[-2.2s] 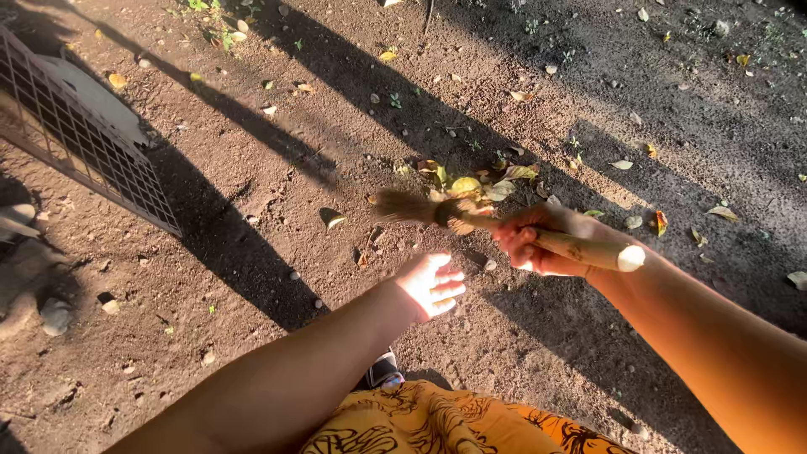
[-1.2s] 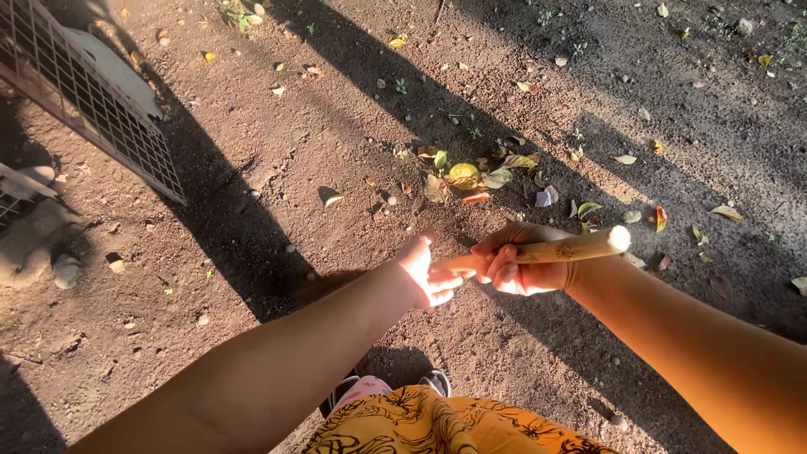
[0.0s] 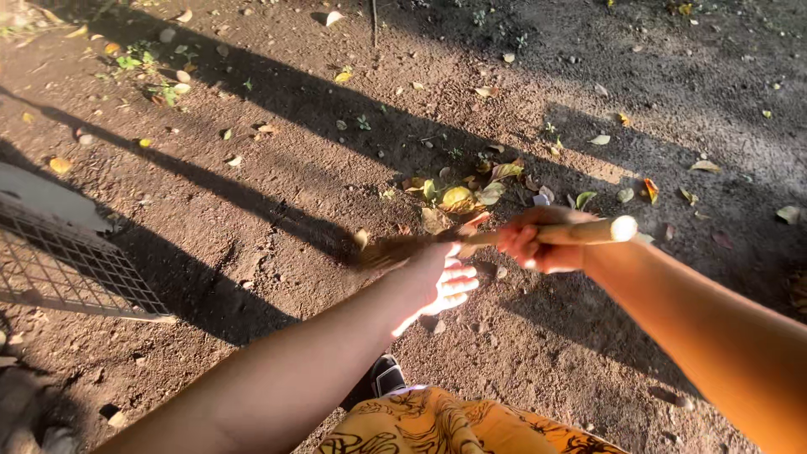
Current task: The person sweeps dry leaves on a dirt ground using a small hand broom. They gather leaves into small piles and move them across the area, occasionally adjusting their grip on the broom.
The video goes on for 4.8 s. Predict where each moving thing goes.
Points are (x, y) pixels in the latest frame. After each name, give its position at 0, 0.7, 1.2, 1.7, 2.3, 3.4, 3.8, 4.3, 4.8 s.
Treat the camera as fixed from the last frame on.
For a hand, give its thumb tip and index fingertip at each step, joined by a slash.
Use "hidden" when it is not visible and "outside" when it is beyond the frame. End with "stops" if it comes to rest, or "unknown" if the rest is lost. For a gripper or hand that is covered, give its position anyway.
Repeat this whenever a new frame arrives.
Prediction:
hand broom with wooden handle: (489, 238) (439, 216) (486, 196) (424, 173) (479, 122) (369, 45) (316, 56) (332, 45) (368, 71)
pile of dry leaves: (464, 194) (464, 194) (447, 183) (459, 156) (492, 136) (441, 46) stops
left hand: (458, 244)/(464, 264) (425, 218)/(438, 236) (390, 206)/(402, 223) (408, 185)/(422, 202) (432, 136)/(441, 154) (368, 54)/(377, 78) (322, 57)/(331, 79) (319, 49)/(330, 71) (339, 70)/(350, 92)
right hand: (508, 230)/(494, 237) (453, 216)/(436, 224) (495, 188)/(492, 194) (426, 167)/(420, 174) (478, 119)/(473, 125) (357, 46)/(362, 52) (323, 57)/(319, 59) (325, 55)/(326, 63) (369, 65)/(371, 66)

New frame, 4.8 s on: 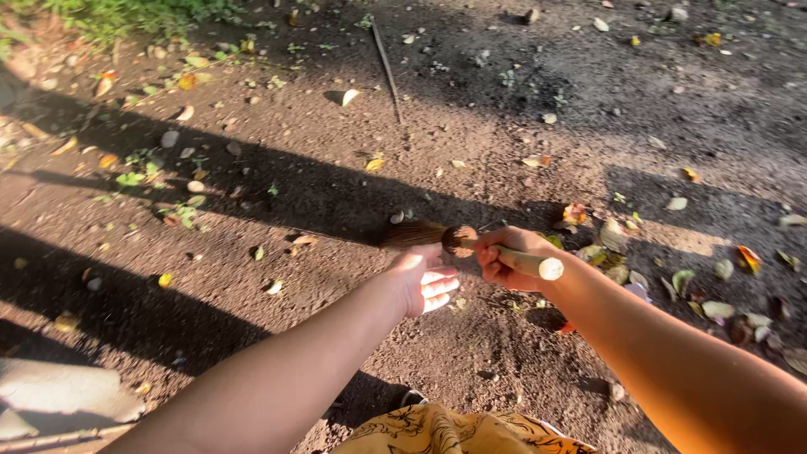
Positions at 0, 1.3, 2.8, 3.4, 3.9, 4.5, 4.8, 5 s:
hand broom with wooden handle: (479, 247) outside (634, 272) (622, 237) (630, 201) (639, 193) (657, 207) (697, 229)
pile of dry leaves: (608, 259) (741, 358) (662, 255) (674, 231) (678, 233) (673, 211) (671, 178) (590, 217)
left hand: (437, 245)/(445, 260) outside (655, 284)/(649, 299) (671, 248)/(639, 262) (647, 201)/(627, 228) (661, 201)/(671, 212) (666, 206)/(668, 212) (711, 226)/(723, 233)
right hand: (478, 239)/(484, 242) outside (675, 257)/(664, 249) (666, 221)/(652, 211) (649, 184)/(636, 173) (666, 179)/(655, 165) (669, 194)/(660, 183) (707, 210)/(710, 199)

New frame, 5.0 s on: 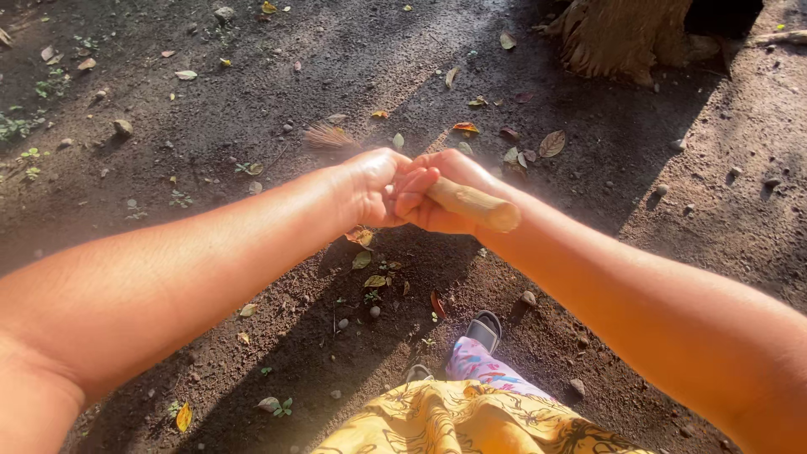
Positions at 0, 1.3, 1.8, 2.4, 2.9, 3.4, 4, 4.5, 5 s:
hand broom with wooden handle: (419, 184) (494, 144) (422, 147) (318, 166) (315, 180) (304, 190) (277, 201) (259, 218) (240, 297)
pile of dry leaves: (362, 237) (341, 171) stops
left hand: (420, 168)/(430, 166) (444, 108)/(460, 148) (378, 115)/(414, 160) (305, 121)/(326, 174) (304, 140)/(323, 190) (313, 150)/(329, 204) (300, 180)/(307, 218) (288, 198)/(298, 231) (277, 285)/(264, 309)
right hand: (409, 172)/(402, 169) (476, 128)/(481, 130) (414, 119)/(391, 150) (318, 137)/(302, 162) (316, 158)/(303, 183) (311, 173)/(295, 186) (287, 190)/(270, 198) (266, 220)/(258, 228) (225, 268)/(213, 269)

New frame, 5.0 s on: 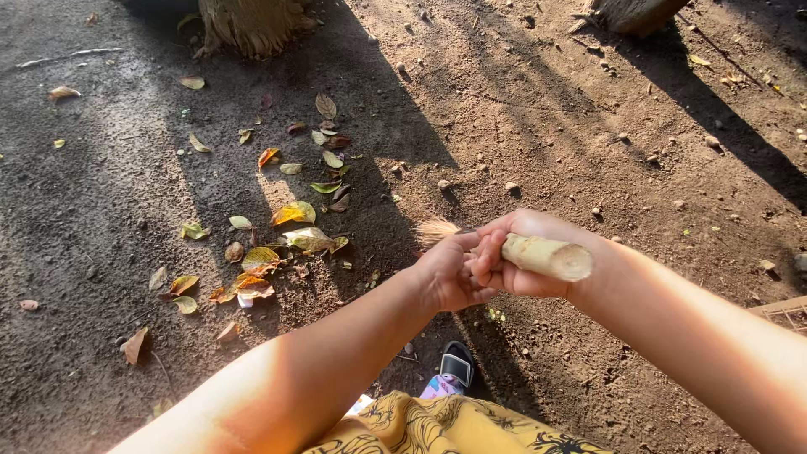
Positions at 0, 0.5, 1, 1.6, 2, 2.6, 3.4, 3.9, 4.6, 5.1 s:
hand broom with wooden handle: (494, 246) (413, 257) (343, 274) (315, 250) (324, 253) (307, 214) (319, 167) (381, 141) (356, 105) (278, 95)
pile of dry leaves: (258, 259) (258, 259) (253, 265) (234, 268) (222, 262) (159, 242) (189, 195) (194, 255) stops
left hand: (479, 231)/(495, 248) (402, 245)/(410, 258) (343, 236)/(352, 247) (297, 232)/(313, 240) (328, 229)/(333, 235) (281, 183)/(300, 202) (321, 148)/(329, 157) (369, 111)/(380, 130) (309, 49)/(355, 78) (229, 45)/(293, 90)
right hand: (478, 234)/(479, 240) (404, 254)/(413, 247) (322, 275)/(307, 276) (290, 243)/(298, 246) (312, 241)/(307, 246) (295, 211)/(294, 217) (324, 163)/(331, 163) (371, 138)/(359, 136) (342, 100)/(337, 105) (275, 95)/(281, 93)

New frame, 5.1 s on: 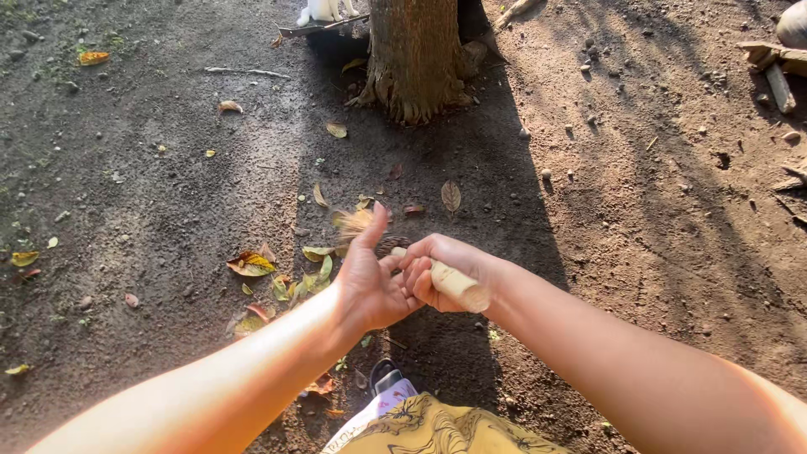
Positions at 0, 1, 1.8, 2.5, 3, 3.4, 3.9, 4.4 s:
hand broom with wooden handle: (406, 259) (434, 187) (500, 141) (461, 93) (451, 77) (458, 69) (455, 92) (458, 85)
left hand: (375, 199)/(424, 247) (383, 143)/(432, 186) (421, 63)/(455, 105) (431, 20)/(474, 67) (406, 3)/(483, 61) (428, 9)/(459, 63) (494, 77)/(444, 51) (442, 28)/(474, 80)
right hand: (403, 258)/(410, 259) (439, 182)/(443, 183) (482, 134)/(490, 133) (465, 20)/(441, 83) outside/(437, 59) (474, 62)/(440, 70) (449, 137)/(443, 22) (449, 142)/(476, 40)

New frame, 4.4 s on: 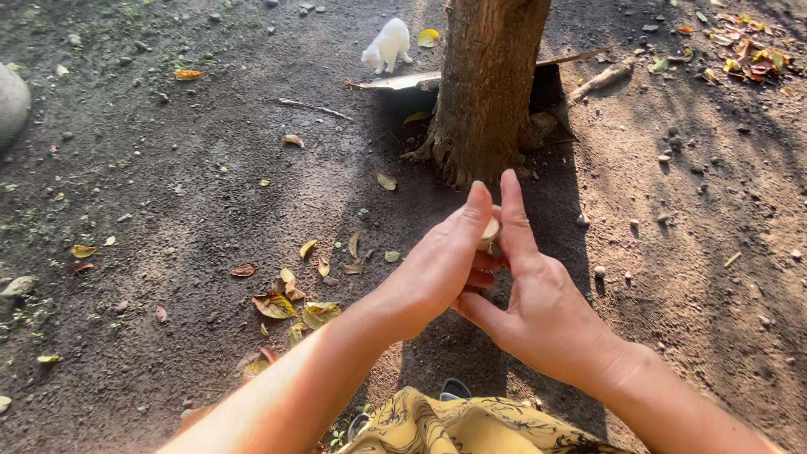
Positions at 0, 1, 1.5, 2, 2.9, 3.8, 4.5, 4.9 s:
hand broom with wooden handle: (488, 242) (459, 268) (431, 280) (345, 284) (390, 290) (407, 250) (415, 235) (374, 199)
pile of dry leaves: (290, 309) (290, 309) (290, 309) (290, 309) (290, 309) (292, 308) (300, 294) (269, 259)
left hand: (475, 192)/(510, 233) (483, 227)/(476, 242) (442, 233)/(459, 248) (343, 281)/(350, 279) (454, 305)/(455, 315) (383, 229)/(408, 244) (467, 223)/(461, 217) (423, 197)/(423, 185)
right hand: (467, 302)/(519, 190) (470, 297)/(483, 199) (402, 285)/(402, 239) (311, 320)/(299, 259) (385, 293)/(388, 296) (411, 250)/(399, 253) (393, 243)/(393, 250) (378, 214)/(380, 219)

